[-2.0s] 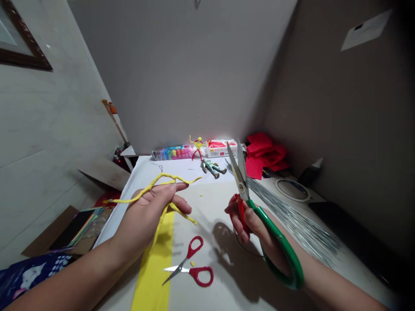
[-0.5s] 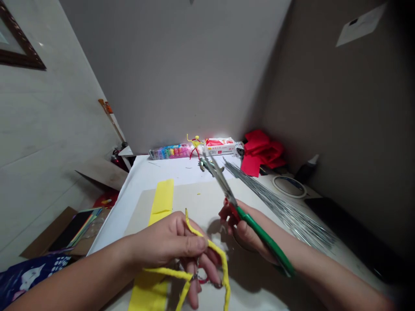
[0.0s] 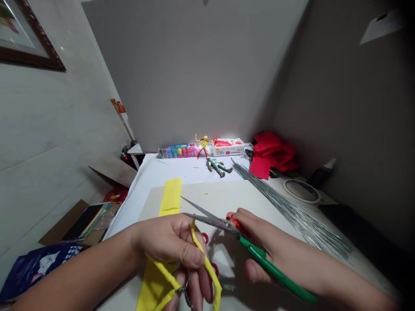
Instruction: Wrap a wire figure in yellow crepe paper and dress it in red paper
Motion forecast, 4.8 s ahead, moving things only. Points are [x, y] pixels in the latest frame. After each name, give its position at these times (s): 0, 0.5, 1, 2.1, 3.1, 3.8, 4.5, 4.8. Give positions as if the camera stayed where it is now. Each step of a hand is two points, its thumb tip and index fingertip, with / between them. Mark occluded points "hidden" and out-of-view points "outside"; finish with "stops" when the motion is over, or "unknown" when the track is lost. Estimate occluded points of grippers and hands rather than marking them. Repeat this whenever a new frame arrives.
yellow-wrapped wire figure: [191, 278] [197, 278] [198, 279] [200, 280] [209, 249] [210, 230] [211, 223] [208, 216]
large scissors with green and red handles: [239, 235] [239, 240] [238, 239] [238, 239] [241, 203] [244, 200] [251, 195] [250, 192]
left hand: [205, 254]/[214, 306] [219, 261]/outside [219, 262]/outside [220, 266]/outside [214, 223]/[213, 247] [214, 214]/[217, 223] [210, 213]/[212, 213] [204, 208]/[206, 204]
right hand: [240, 272]/[229, 235] [245, 278]/[231, 240] [242, 278]/[235, 244] [239, 275]/[237, 247] [244, 214]/[248, 211] [251, 212]/[257, 214] [258, 201]/[262, 201] [247, 215]/[238, 206]

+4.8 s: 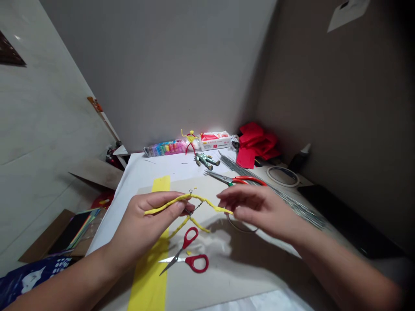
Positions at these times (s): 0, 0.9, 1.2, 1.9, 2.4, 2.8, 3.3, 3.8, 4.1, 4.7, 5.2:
yellow-wrapped wire figure: [191, 210] [205, 240] [201, 230] [197, 224] [199, 233] [199, 232] [197, 231] [197, 231] [196, 231] [197, 233] [200, 235]
left hand: [186, 203]/[189, 199] [195, 229]/[216, 243] [205, 260]/[210, 235] [201, 223]/[216, 213] [210, 228]/[208, 245] [208, 228]/[218, 232] [206, 227]/[209, 239] [206, 227]/[211, 237] [206, 226]/[209, 242] [203, 232]/[210, 238] [203, 237]/[214, 230]
right hand: [228, 205]/[221, 197] [234, 222]/[224, 230] [229, 220]/[224, 223] [227, 218]/[220, 219] [224, 229]/[217, 221] [223, 228]/[217, 226] [220, 217]/[216, 222] [226, 226]/[217, 229] [226, 225]/[217, 228] [224, 228]/[216, 227] [221, 221]/[220, 222]

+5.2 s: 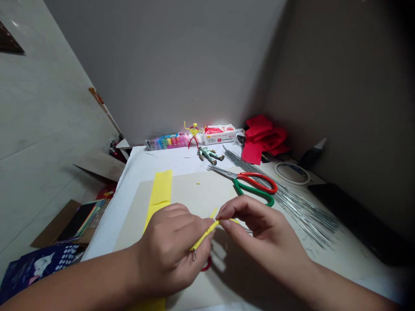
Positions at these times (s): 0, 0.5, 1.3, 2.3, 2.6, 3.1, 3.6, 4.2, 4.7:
yellow-wrapped wire figure: [203, 236] [204, 236] [202, 237] [197, 251] [196, 255] [196, 262] [202, 245] [208, 226] [203, 214]
left hand: [206, 238]/[219, 231] [206, 238]/[220, 234] [210, 231]/[211, 251] [208, 224]/[220, 250] [209, 227]/[222, 264] [207, 237]/[217, 274] [213, 229]/[213, 258] [170, 228]/[203, 218] [201, 222]/[212, 218]
right hand: [227, 222]/[226, 224] [222, 226]/[217, 226] [228, 227]/[215, 225] [225, 229]/[216, 231] [227, 244]/[217, 247] [237, 261]/[213, 265] [229, 206]/[227, 256] [225, 218]/[229, 244] [224, 211]/[230, 236]

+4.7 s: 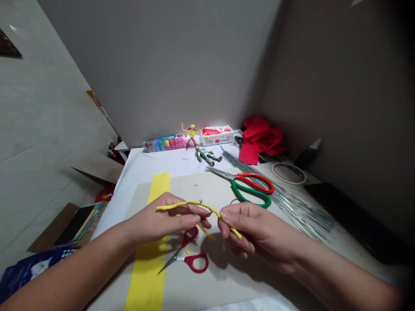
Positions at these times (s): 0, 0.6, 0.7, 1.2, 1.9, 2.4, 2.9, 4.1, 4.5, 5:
yellow-wrapped wire figure: [199, 215] [195, 206] [194, 207] [199, 219] [224, 290] [224, 288] [208, 243] [191, 239] [190, 237] [191, 234]
left hand: [197, 223]/[208, 219] [201, 205]/[204, 217] [200, 205]/[203, 217] [205, 220]/[206, 230] [229, 297]/outside [194, 248]/[219, 266] [186, 237]/[216, 241] [209, 213]/[197, 246] [207, 208]/[195, 236] [205, 206]/[201, 239]
right hand: [219, 211]/[225, 236] [226, 214]/[219, 208] [225, 220]/[219, 215] [251, 198]/[226, 213] [219, 259]/[207, 248] [229, 257]/[219, 239] [224, 220]/[221, 208] [218, 227]/[214, 232] [219, 221]/[215, 226] [220, 213]/[217, 214]

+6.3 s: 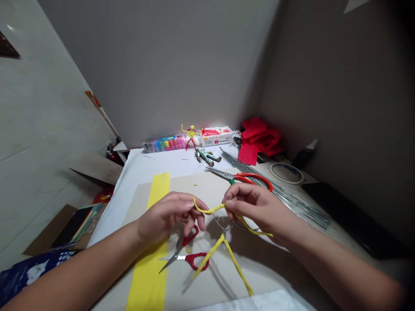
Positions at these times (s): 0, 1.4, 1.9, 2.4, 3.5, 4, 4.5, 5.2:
yellow-wrapped wire figure: [224, 225] [202, 216] [201, 220] [200, 212] [199, 211] [199, 211] [198, 212] [204, 219]
left hand: [196, 209]/[209, 215] [208, 216]/[207, 229] [212, 218]/[209, 233] [208, 211]/[206, 223] [207, 209]/[203, 218] [205, 209]/[202, 219] [208, 209]/[206, 218] [212, 218]/[211, 232]
right hand: [225, 202]/[229, 205] [222, 212]/[223, 204] [223, 207]/[225, 209] [227, 196]/[225, 200] [232, 191]/[225, 192] [229, 193]/[225, 202] [228, 197]/[222, 202] [223, 215]/[227, 225]

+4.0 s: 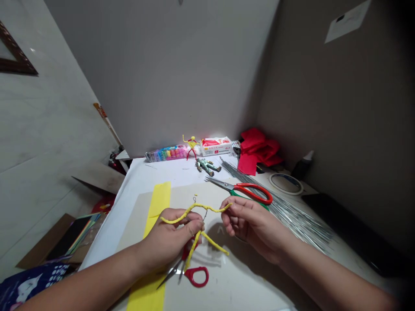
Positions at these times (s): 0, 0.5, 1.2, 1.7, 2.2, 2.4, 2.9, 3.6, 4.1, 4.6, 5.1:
yellow-wrapped wire figure: [198, 222] [197, 223] [203, 230] [202, 228] [204, 233] [203, 231] [202, 228] [203, 228] [192, 214] [189, 210] [192, 214]
left hand: [204, 220]/[202, 230] [207, 220]/[205, 230] [211, 229]/[210, 244] [209, 227]/[208, 240] [211, 231]/[210, 245] [210, 229]/[208, 242] [209, 226]/[205, 239] [214, 224]/[211, 240] [198, 212]/[198, 223] [194, 207]/[196, 215] [199, 221]/[206, 224]
right hand: [227, 204]/[223, 213] [226, 209]/[221, 213] [221, 227]/[225, 237] [222, 224]/[224, 233] [220, 232]/[225, 239] [220, 229]/[223, 235] [223, 222]/[222, 228] [221, 225]/[220, 232] [224, 209]/[219, 217] [214, 228]/[213, 229] [214, 231]/[212, 237]

